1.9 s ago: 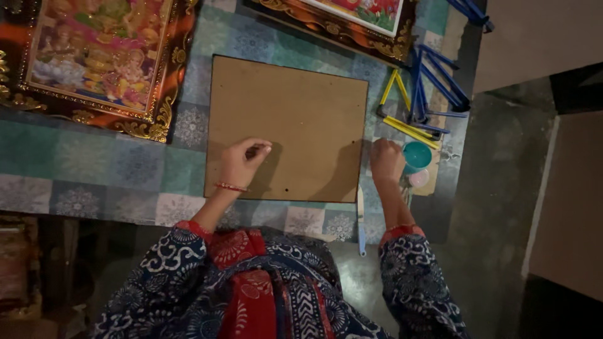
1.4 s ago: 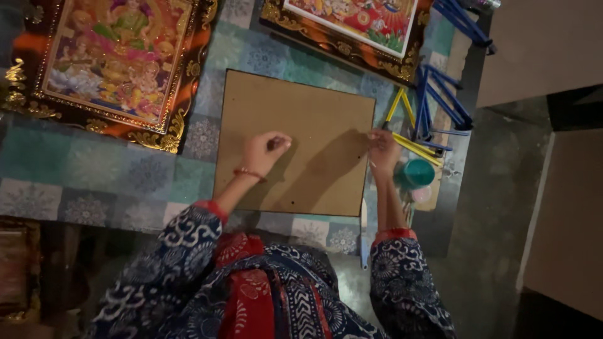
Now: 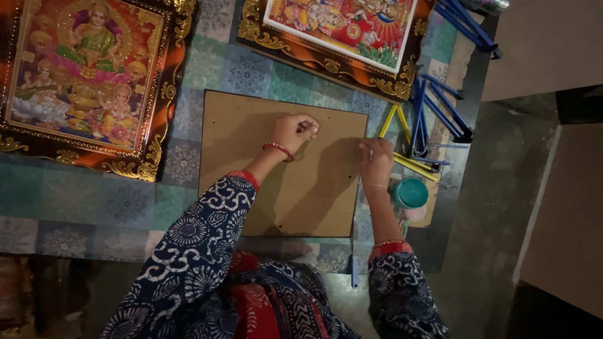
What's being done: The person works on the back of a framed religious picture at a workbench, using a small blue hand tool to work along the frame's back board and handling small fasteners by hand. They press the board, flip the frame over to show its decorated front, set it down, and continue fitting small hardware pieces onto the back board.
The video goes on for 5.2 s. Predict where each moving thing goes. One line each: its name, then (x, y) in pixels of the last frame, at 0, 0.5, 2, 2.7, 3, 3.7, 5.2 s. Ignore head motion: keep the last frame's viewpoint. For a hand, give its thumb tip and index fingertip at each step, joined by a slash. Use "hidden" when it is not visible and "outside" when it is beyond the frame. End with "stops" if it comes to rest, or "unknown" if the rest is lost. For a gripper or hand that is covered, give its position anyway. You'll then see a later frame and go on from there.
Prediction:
left hand: (316, 128)/(316, 128) (317, 128)/(317, 128) (316, 128)/(317, 128) (332, 115)/(331, 116) (329, 116)/(329, 118) (324, 102)/(324, 104) (325, 116)/(326, 114)
right hand: (363, 146)/(364, 142) (361, 142)/(362, 139) (358, 151)/(357, 144) (366, 156)/(368, 152) (366, 163)/(372, 150) (368, 165)/(376, 156) (357, 157)/(357, 154)

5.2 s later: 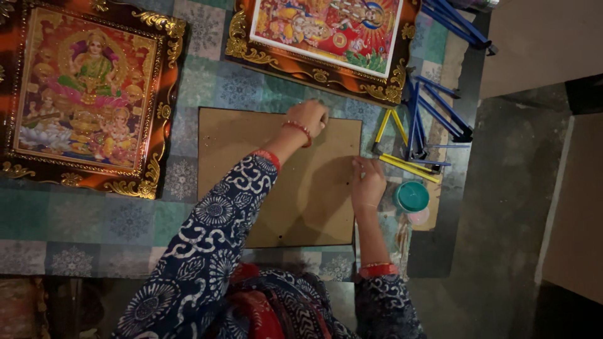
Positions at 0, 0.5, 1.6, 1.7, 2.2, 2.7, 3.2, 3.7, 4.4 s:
teal plastic cup: (411, 196) (411, 196) (411, 196) (411, 196) (411, 196) (411, 196) (411, 196) (393, 189) (372, 175)
left hand: (323, 124)/(323, 122) (313, 125)/(323, 120) (317, 142)/(324, 119) (319, 143)/(325, 117) (318, 144)/(321, 116) (317, 147)/(318, 118) (286, 180)/(278, 151) (301, 207)/(298, 180) (289, 208)/(292, 200)
right hand: (356, 163)/(357, 159) (355, 161)/(355, 158) (355, 221)/(357, 217) (353, 220)/(356, 217) (349, 218)/(352, 216) (350, 215)/(354, 213) (414, 185)/(414, 181) (402, 180)/(401, 179) (383, 161)/(386, 156)

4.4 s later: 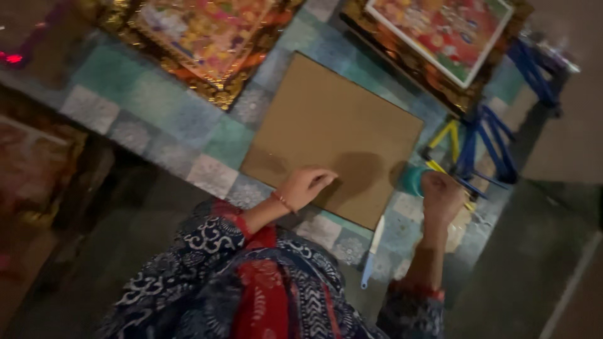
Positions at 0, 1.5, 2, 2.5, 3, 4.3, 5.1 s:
left hand: (329, 179)/(333, 175) (292, 104)/(297, 106) (289, 104)/(295, 104) (270, 120)/(275, 115) (266, 128)/(271, 123) (268, 132)/(272, 125) (271, 133)/(275, 128)
right hand: (425, 176)/(429, 173) (292, 110)/(296, 102) (308, 94)/(311, 91) (301, 87)/(304, 83) (314, 79)/(307, 80) (319, 88)/(311, 90) (316, 85)/(321, 84)

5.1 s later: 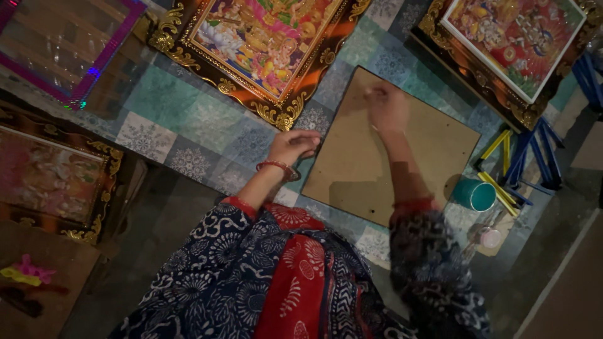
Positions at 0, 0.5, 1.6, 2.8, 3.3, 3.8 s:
left hand: (316, 141)/(318, 134) (337, 147)/(336, 143) (332, 137)/(333, 144) (307, 133)/(309, 130) (309, 134)/(310, 130) (323, 149)/(322, 145)
right hand: (366, 91)/(369, 89) (342, 155)/(342, 145) (334, 152)/(336, 150) (330, 161)/(335, 159) (330, 155)/(334, 154) (329, 156)/(331, 151)

